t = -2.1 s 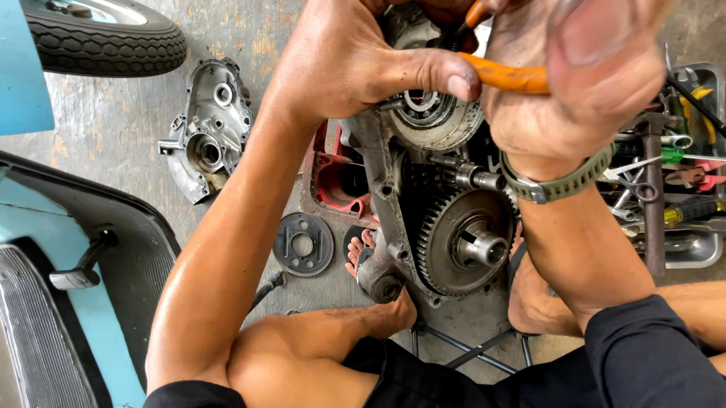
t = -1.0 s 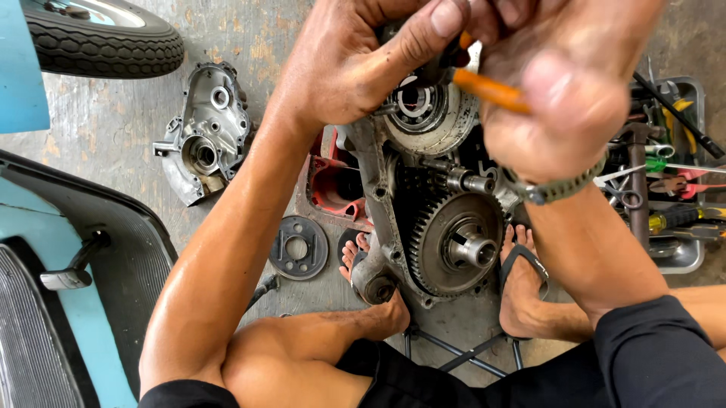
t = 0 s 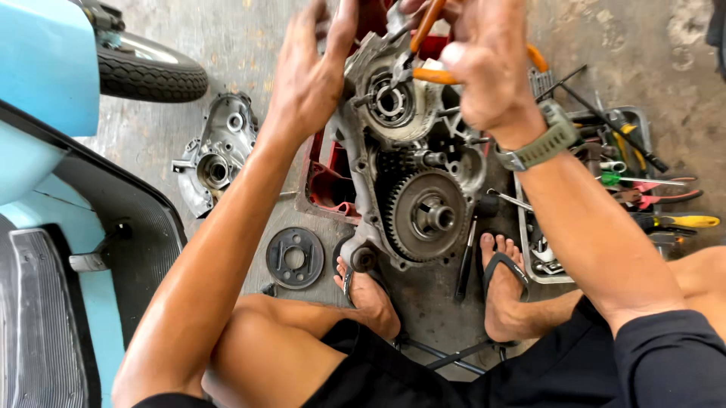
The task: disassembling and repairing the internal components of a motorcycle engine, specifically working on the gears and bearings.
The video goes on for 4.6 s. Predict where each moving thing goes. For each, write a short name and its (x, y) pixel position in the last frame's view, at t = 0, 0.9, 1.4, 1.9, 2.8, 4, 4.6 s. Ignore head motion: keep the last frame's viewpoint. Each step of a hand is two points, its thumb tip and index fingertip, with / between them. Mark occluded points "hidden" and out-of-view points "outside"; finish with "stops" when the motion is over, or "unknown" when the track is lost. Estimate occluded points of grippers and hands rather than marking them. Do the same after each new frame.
orange-handled snap ring pliers: hidden (446, 57) (435, 57) (436, 52) (422, 49) (440, 22) (430, 6)
wooden-handled screwdriver: hidden hidden hidden hidden (540, 157) (540, 157) (520, 155)
left hand: (349, 14)/(340, 5) (344, 83)/(337, 55) (342, 81)/(336, 55) (342, 82)/(339, 55) (353, 81)/(331, 62) (463, 43)/(455, 23) (432, 27)/outside

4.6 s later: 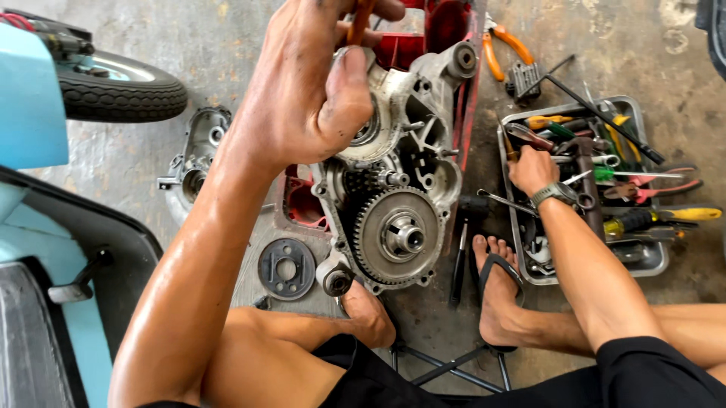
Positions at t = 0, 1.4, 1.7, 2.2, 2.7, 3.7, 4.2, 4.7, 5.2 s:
orange-handled snap ring pliers: (358, 25) (397, 14) (397, 16) (398, 13) (370, 4) (413, 39) (422, 38) (430, 35) (417, 36)
wooden-handled screwdriver: (510, 150) (471, 23) (472, 35) (499, 43) (504, 68) (517, 88) (521, 87) (512, 86) (496, 95)
left hand: (361, 48)/outside (412, 56)/outside (407, 67)/outside (404, 60)/outside (361, 37)/(363, 6) (416, 93)/outside (425, 109)/outside (438, 73)/outside (410, 77)/outside
right hand: (509, 162)/(524, 162) (465, 47)/(473, 36) (468, 54)/(474, 31) (483, 51)/(522, 41) (499, 80)/(584, 40) (513, 93)/(593, 74) (518, 89)/(589, 75) (507, 84)/(576, 80) (492, 93)/(563, 87)

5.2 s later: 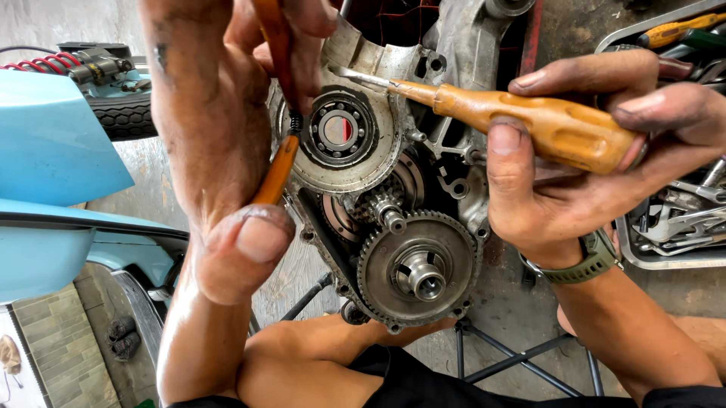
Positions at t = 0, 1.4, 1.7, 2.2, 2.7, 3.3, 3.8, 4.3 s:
orange-handled snap ring pliers: (293, 122) (289, 128) (230, 124) (168, 127) (162, 130) (156, 139) (186, 136) (195, 131)
wooden-handled screwdriver: (510, 116) (478, 122) (471, 120) (442, 106) (419, 115) (281, 92) (220, 95) (580, 57)
left hand: (275, 217)/(254, 9) (294, 223)/(310, 1) (209, 246)/outside (140, 238)/outside (115, 229)/outside (102, 185)/(105, 33) (144, 147)/(132, 61) (146, 141)/(145, 60)
right hand: (504, 112)/(640, 101) (475, 130)/(586, 117) (458, 125)/(582, 90) (451, 121)/(525, 84) (428, 127)/(492, 100) (280, 104)/(311, 71) (214, 101)/(222, 65) (666, 37)/(640, 14)

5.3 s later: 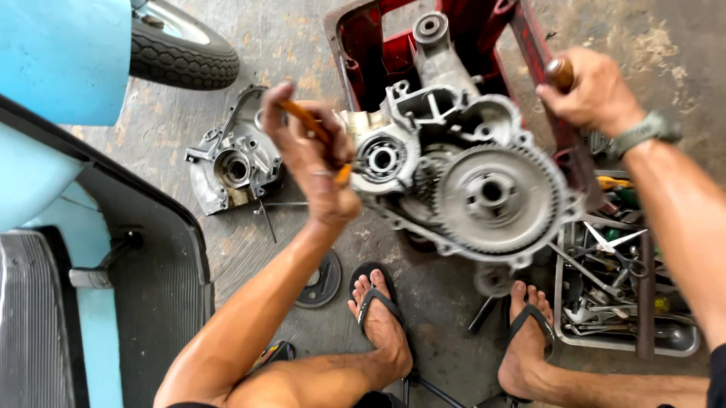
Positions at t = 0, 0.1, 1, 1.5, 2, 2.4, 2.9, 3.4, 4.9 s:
orange-handled snap ring pliers: (327, 142) (346, 147) (357, 147) (411, 207) (453, 235) (356, 191) (371, 186) (351, 276) (658, 245)
wooden-handled screwdriver: (558, 73) (560, 52) (467, 252) (511, 276) (640, 281) (648, 253) (594, 225) (672, 180) hidden
engine crankcase half with gears: (448, 170) (467, 164) (509, 159) (538, 184) (580, 204) (555, 161) (563, 146) (559, 131) (564, 212)
red plastic crate: (459, 96) (463, 91) (463, 98) (465, 115) (480, 149) (475, 136) (461, 127) (441, 132) (444, 167)
left hand: (315, 126)/(288, 85) (345, 141)/(312, 98) (388, 164)/(346, 124) (461, 229)/(393, 170) (516, 262)/(441, 209) (381, 123)/(368, 128) (409, 217)/(366, 193) (442, 234)/(403, 202) (648, 97)/(607, 147)
right hand: (544, 87)/(556, 74) (544, 69)/(553, 49) (458, 253)/(472, 224) (517, 271)/(515, 250) (544, 267)/(553, 253) (564, 261)/(555, 243) (590, 220)/(586, 211) (621, 180)/(619, 174) (606, 257)/(692, 223)

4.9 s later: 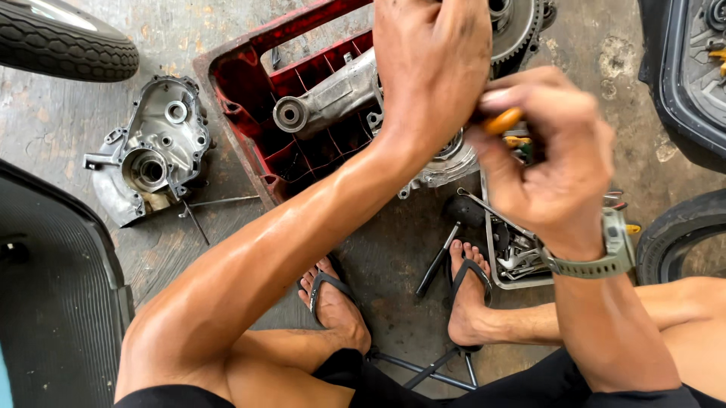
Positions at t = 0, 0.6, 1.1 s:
orange-handled snap ring pliers: (499, 120) (522, 109) (546, 137)
wooden-handled screwdriver: hidden (494, 39) (472, 130)
left hand: outside/(441, 33) outside/(478, 2) (510, 151)/(508, 117)
right hand: (466, 143)/(517, 93) (594, 40)/outside (636, 63)/(630, 45)

